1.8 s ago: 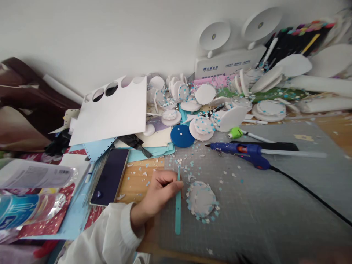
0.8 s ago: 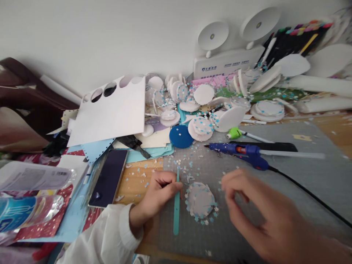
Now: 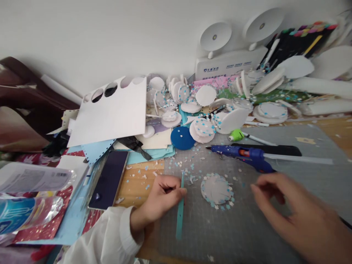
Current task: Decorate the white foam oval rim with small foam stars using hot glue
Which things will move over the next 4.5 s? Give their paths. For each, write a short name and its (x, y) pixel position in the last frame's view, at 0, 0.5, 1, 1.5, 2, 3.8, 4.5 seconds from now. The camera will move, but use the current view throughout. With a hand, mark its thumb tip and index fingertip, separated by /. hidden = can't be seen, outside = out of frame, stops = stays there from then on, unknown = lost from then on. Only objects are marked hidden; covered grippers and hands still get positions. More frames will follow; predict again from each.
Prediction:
teal tweezers: (181, 206) (182, 206) (186, 212) stops
small blue foam star: hidden (185, 173) (191, 176) (190, 177) (191, 177) (192, 176) (188, 175)
left hand: (189, 188)/(170, 202) (191, 189)/(171, 201) (197, 197)/(175, 207) (196, 196)/(175, 207) (196, 194)/(176, 205) (198, 193)/(176, 204) (196, 193)/(180, 209)
right hand: (256, 187)/(260, 185) (249, 161)/(252, 159) (232, 169)/(244, 173) (240, 160)/(249, 153) (236, 165)/(250, 172) unknown

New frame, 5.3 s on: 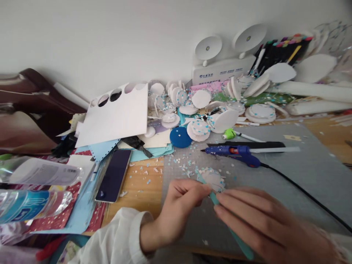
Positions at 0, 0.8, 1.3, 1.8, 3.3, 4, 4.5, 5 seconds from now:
teal tweezers: (224, 216) (253, 179) (235, 172) (227, 172) (232, 176) (232, 180) (230, 178) (226, 174)
white foam oval with star rim: (212, 181) (211, 182) (193, 196) (193, 194) (195, 193) (195, 192) stops
small blue foam star: (199, 176) (208, 159) (199, 178) (197, 180) (203, 182) hidden hidden hidden
left hand: (207, 184)/(196, 208) (206, 192)/(199, 177) (190, 192)/(197, 186) (184, 196)/(196, 180) (185, 187)/(188, 176) stops

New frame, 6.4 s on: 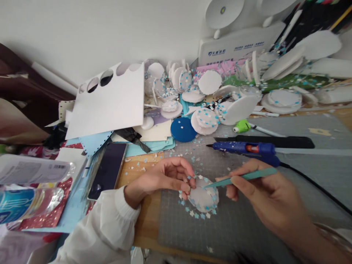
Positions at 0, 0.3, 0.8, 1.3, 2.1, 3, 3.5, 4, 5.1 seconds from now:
teal tweezers: (241, 178) (247, 185) (246, 181) (244, 181) (246, 184) (249, 178) (244, 184) (246, 189) (243, 191)
white foam oval with star rim: (201, 197) (201, 196) (202, 197) (202, 197) (202, 197) (201, 186) (205, 185) (206, 190) (205, 185)
left hand: (189, 191)/(191, 177) (188, 190)/(191, 177) (188, 191)/(191, 177) (188, 191)/(190, 177) (188, 191)/(190, 177) (188, 180)/(188, 168) (192, 194)/(201, 164) (200, 215)/(202, 173) (198, 199)/(200, 166)
right hand: (231, 175)/(234, 179) (234, 184)/(237, 185) (235, 180)/(238, 181) (233, 180)/(237, 181) (232, 182)/(235, 183) (232, 176)/(228, 190) (218, 185)/(223, 198) (219, 185)/(224, 200) (218, 185)/(221, 196)

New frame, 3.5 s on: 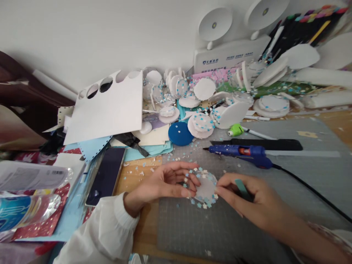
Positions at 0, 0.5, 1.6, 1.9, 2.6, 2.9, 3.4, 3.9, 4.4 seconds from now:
teal tweezers: (239, 186) (241, 191) (239, 192) (242, 196) (227, 212) (230, 212) (230, 223) (240, 211) (250, 198)
white foam oval with star rim: (202, 188) (203, 193) (202, 188) (202, 188) (202, 190) (203, 189) (203, 191) (199, 198) (192, 198)
left hand: (190, 197)/(198, 167) (197, 218)/(199, 176) (196, 201)/(197, 169) (197, 200)/(197, 170) (201, 203)/(201, 177) (200, 200)/(199, 175) (200, 194)/(202, 173) (192, 196)/(197, 176) (184, 196)/(194, 178)
right hand: (215, 187)/(220, 200) (215, 187)/(220, 202) (214, 187)/(218, 198) (217, 191)/(220, 194) (215, 201)/(213, 205) (216, 202)/(217, 208) (211, 206)/(207, 206) unknown

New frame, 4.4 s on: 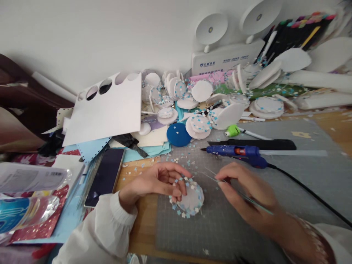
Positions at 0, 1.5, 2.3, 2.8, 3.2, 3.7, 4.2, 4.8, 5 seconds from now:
teal tweezers: (245, 197) (223, 190) (221, 192) (211, 193) (210, 196) (208, 196) (219, 194) (217, 195) (222, 192)
left hand: (181, 195)/(191, 178) (173, 165)/(181, 167) (177, 167)/(183, 168) (186, 177)/(187, 176) (185, 174)/(185, 178) (181, 172)/(182, 178) (164, 155)/(162, 168) (161, 160)/(164, 158) (169, 163)/(175, 164)
right hand: (225, 183)/(220, 184) (211, 180)/(209, 180) (211, 185)/(210, 187) (207, 194)/(209, 201) (206, 196)/(208, 207) (208, 200)/(209, 211) (209, 188)/(208, 190) (207, 187)/(205, 193) (212, 185)/(213, 191)

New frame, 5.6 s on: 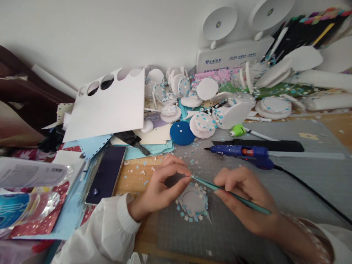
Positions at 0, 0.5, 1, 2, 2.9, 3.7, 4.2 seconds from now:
teal tweezers: (231, 194) (233, 196) (240, 195) (180, 192) (176, 194) stops
blue hot glue gun: (245, 153) (245, 153) (245, 153) (245, 153) (243, 163) (244, 162) (248, 164)
small pale foam star: (192, 177) (194, 179) (198, 172) (178, 156) (193, 168) stops
left hand: (191, 179)/(192, 180) (192, 181)/(194, 182) (189, 177)/(193, 179) (181, 170)/(182, 186) (191, 181)/(173, 192) stops
right hand: (220, 189)/(229, 193) (221, 191)/(230, 195) (228, 189)/(237, 195) (259, 173)/(271, 172) (233, 169)/(245, 180) (234, 170)/(243, 178) (237, 164)/(243, 159)

